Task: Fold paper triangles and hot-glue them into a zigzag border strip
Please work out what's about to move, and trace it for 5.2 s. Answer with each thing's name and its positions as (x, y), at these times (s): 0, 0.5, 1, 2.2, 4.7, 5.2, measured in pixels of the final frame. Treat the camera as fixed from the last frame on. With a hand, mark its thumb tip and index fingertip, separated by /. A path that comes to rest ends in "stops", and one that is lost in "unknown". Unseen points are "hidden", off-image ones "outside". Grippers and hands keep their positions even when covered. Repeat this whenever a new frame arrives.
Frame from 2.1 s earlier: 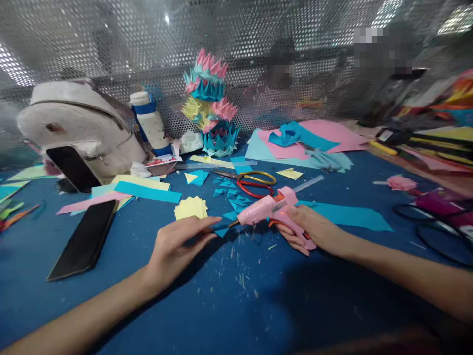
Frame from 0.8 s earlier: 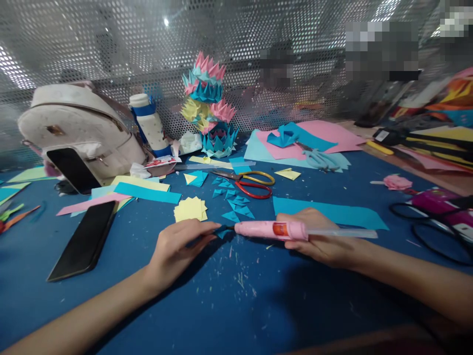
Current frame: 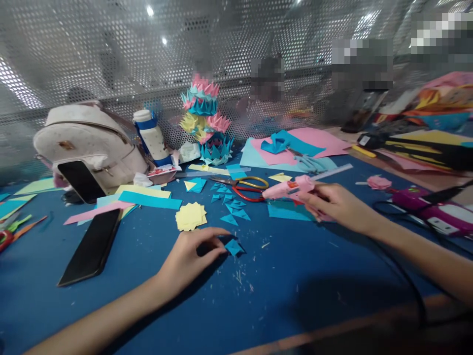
pink hot glue gun: (294, 189) (335, 183) (340, 187) stops
yellow paper square: (191, 216) (191, 216) (191, 216) (192, 215) (194, 214) (238, 246)
left hand: (226, 247)/(232, 234) (217, 232)/(228, 228) (185, 206)/(187, 203) (195, 223)/(193, 210) (189, 212)/(184, 209) (234, 260)/(224, 251)
right hand: (297, 193)/(312, 212) (339, 188)/(342, 201) unknown

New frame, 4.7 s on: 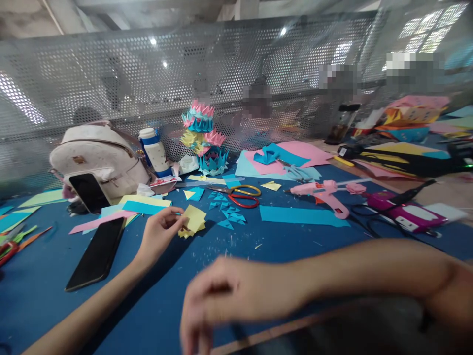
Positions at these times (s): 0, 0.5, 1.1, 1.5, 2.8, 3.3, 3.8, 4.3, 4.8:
yellow paper square: (194, 218) (233, 243) (241, 256) (237, 254) (232, 254) (231, 254) (232, 255) stops
left hand: (189, 217)/(185, 215) (229, 256)/(221, 249) (234, 281)/(237, 270) (229, 275)/(235, 262) (222, 268)/(226, 257) (221, 266)/(222, 254) (228, 275)/(235, 268) (235, 291)/(236, 271) (239, 305)/(239, 277)
right hand: (194, 286)/(203, 305) (235, 236)/(241, 237) (244, 246)/(245, 248) (245, 252)/(240, 255) (242, 259)/(237, 267) (242, 259)/(238, 268) (241, 260)/(238, 267) (244, 271)/(242, 269) (244, 265)/(239, 262)

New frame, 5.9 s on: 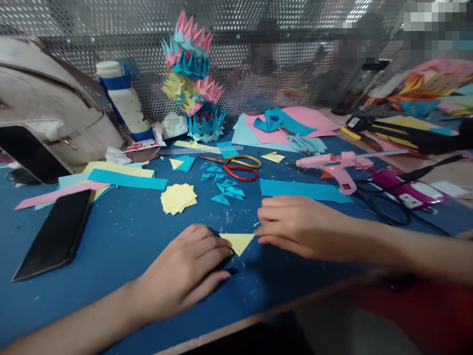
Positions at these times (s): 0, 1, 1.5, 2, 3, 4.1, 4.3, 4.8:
yellow paper square: (239, 243) (235, 240) (229, 245) (227, 250) stops
left hand: (230, 274)/(237, 257) (218, 249)/(231, 241) (222, 267)/(225, 265) (230, 283)/(236, 267) (225, 291)/(237, 269) (225, 295)/(235, 267) (224, 288)/(232, 268) (212, 248)/(222, 253)
right hand: (259, 244)/(261, 239) (232, 230)/(232, 233) (230, 253)/(221, 240) (238, 250)/(237, 251) (223, 253)/(226, 249) (221, 250)/(224, 246) (232, 254)/(237, 250) (230, 248)/(223, 237)

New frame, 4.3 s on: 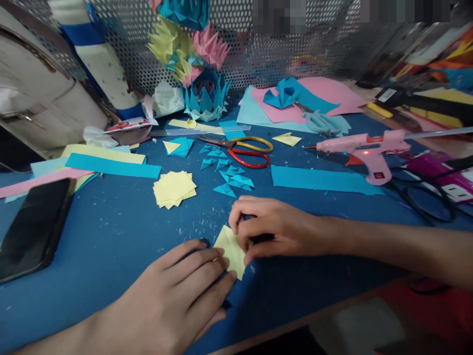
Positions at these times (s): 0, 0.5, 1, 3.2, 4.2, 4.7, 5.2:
yellow paper square: (231, 250) (229, 256) (236, 254) (231, 259) (231, 260) (240, 257) (243, 257)
left hand: (230, 306)/(240, 277) (214, 253)/(227, 260) (221, 257)/(228, 260) unknown
right hand: (240, 261)/(245, 253) (237, 252)/(229, 240) (246, 241)/(243, 245) (235, 248)/(247, 253) (235, 246)/(243, 249) (237, 243)/(237, 243) (241, 239)/(227, 234)

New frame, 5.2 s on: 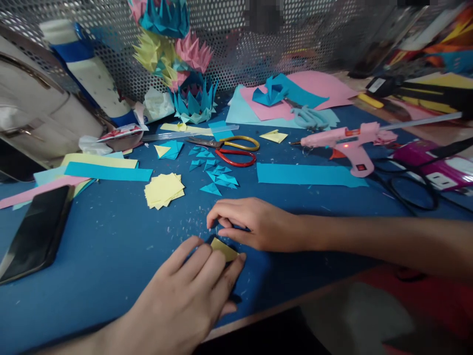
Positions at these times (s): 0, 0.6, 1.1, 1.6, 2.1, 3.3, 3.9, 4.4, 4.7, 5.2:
yellow paper square: (224, 250) (216, 267) (217, 246) (220, 245) (218, 243) (215, 245) stops
left hand: (241, 297)/(245, 258) (206, 237)/(210, 238) (210, 242)/(219, 219) (209, 252)/(218, 254) (204, 281)/(224, 267) (218, 290)/(230, 267) (217, 290)/(227, 266) (214, 285)/(230, 262) (213, 286)/(230, 262) (211, 293)/(228, 274)
right hand: (223, 234)/(210, 230) (224, 257)/(224, 260) (229, 240)/(226, 245) (234, 238)/(235, 239) (233, 241)/(232, 243) (214, 244)/(226, 237) (216, 237)/(223, 235) stops

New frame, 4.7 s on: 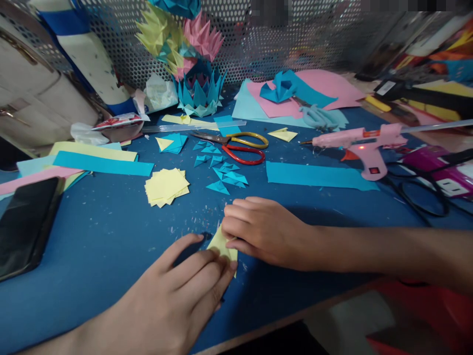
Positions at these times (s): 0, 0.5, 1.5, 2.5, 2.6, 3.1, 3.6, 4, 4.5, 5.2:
left hand: (224, 295)/(241, 268) (222, 303)/(239, 281) (223, 303)/(239, 274) (223, 301)/(241, 268) (225, 301)/(242, 269) (223, 302)/(242, 269) (220, 297)/(240, 267) (223, 299)/(241, 268) (223, 300)/(242, 270) (220, 306)/(238, 282)
right hand: (223, 241)/(229, 235) (223, 241)/(229, 236) (222, 242)/(232, 237) (224, 241)/(232, 237) (223, 241)/(232, 237) (225, 233)/(232, 232) (241, 246)/(236, 239) (243, 252)/(237, 241) (245, 234)/(251, 232) (233, 256)/(232, 244)

